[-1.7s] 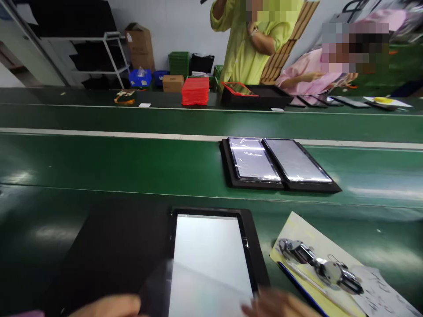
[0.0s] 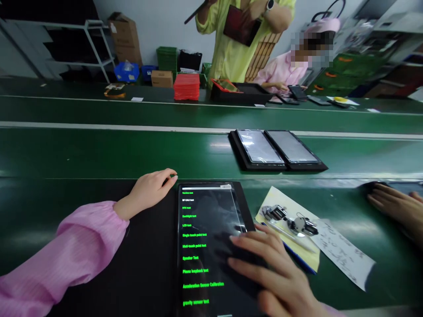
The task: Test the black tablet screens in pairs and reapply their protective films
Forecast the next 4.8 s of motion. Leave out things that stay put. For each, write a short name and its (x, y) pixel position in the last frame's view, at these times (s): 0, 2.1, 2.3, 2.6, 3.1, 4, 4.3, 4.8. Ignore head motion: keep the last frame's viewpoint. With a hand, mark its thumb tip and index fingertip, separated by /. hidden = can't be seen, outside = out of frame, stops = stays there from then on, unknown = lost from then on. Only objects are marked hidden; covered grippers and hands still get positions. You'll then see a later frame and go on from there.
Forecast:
right hand: (256, 296)/(230, 260) (247, 182)/(230, 185) (248, 183)/(230, 185) (253, 182)/(237, 185) (197, 315)/(192, 299) (196, 202)/(193, 196) (194, 200)/(191, 200) (240, 179)/(234, 169)

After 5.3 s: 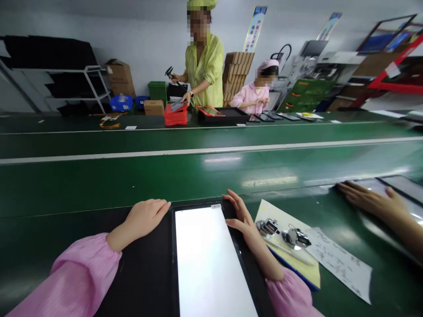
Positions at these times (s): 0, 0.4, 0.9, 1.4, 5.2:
black foam tray: (164, 269) (164, 269) (164, 269) (165, 172) (213, 178)
black tablet: (210, 262) (210, 262) (210, 262) (193, 168) (230, 175)
clear protective film: (210, 262) (210, 262) (210, 262) (193, 168) (230, 175)
clear protective film: hidden hidden hidden (211, 259) (235, 298)
left hand: (167, 204)/(164, 215) (166, 202)/(167, 202) (88, 282)/(90, 228) (116, 171)/(118, 166) (194, 241)/(199, 239)
right hand: (227, 219)/(226, 191) (227, 221)/(227, 189) (263, 267)/(257, 237) (213, 165)/(208, 166) (235, 293)/(230, 305)

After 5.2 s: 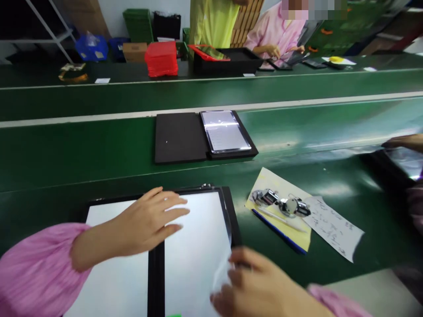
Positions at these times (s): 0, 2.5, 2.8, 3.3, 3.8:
clear protective film: (221, 264) (206, 250) stops
clear protective film: (112, 269) (112, 269) (108, 184) (113, 170) (102, 189)
left hand: (177, 217)/(185, 213) (77, 227)/(95, 202) outside/(51, 271) outside/(52, 290) outside/(51, 297)

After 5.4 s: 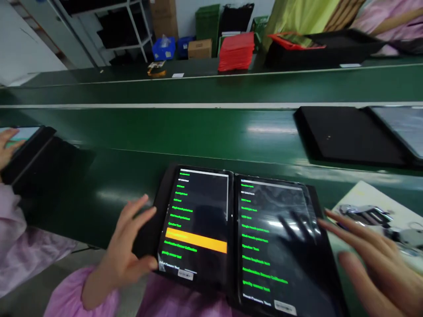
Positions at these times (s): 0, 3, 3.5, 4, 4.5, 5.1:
left hand: (158, 248)/(158, 206) (160, 275)/(169, 252) (155, 265)/(170, 252) (156, 255)/(168, 235) (186, 184)/(192, 175) (187, 184)/(193, 178)

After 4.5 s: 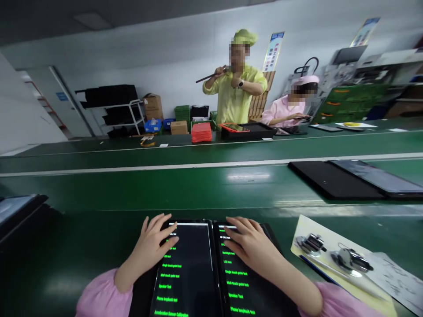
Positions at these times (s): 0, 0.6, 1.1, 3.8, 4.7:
black foam tray: (217, 273) (217, 273) (217, 273) hidden (252, 185)
black tablet: (186, 273) (186, 273) (186, 273) hidden (237, 182)
black tablet: (250, 277) (250, 277) (250, 277) hidden (265, 183)
clear protective film: (250, 277) (250, 277) (250, 277) hidden (265, 183)
clear protective film: (186, 273) (186, 273) (186, 273) hidden (237, 182)
black foam tray: hidden hidden hidden (203, 279) (208, 298)
black tablet: hidden hidden hidden (169, 278) (167, 293)
black tablet: hidden hidden hidden (241, 281) (248, 292)
clear protective film: hidden hidden hidden (241, 281) (248, 293)

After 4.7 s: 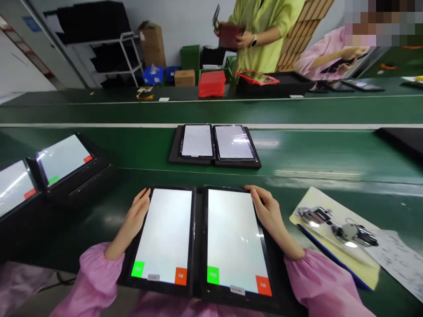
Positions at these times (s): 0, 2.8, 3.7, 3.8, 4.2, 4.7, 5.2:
black foam tray: (199, 242) (194, 230) stops
black tablet: (164, 236) (166, 219) stops
black tablet: (236, 241) (229, 234) stops
clear protective film: (236, 241) (202, 256) (220, 184) (224, 185) (225, 185) (223, 183) (222, 182)
left hand: (148, 196)/(151, 189) (195, 194)/(200, 199) (200, 274)/(191, 271) (206, 280)/(197, 268) (204, 283)/(204, 284) (197, 286)/(209, 290) (201, 283)/(208, 285)
right hand: (252, 189)/(245, 189) (253, 287)/(237, 290) (237, 177)/(238, 181) (240, 180)/(239, 183) (243, 180)/(242, 184) (250, 177)/(248, 182) (251, 178)/(250, 183)

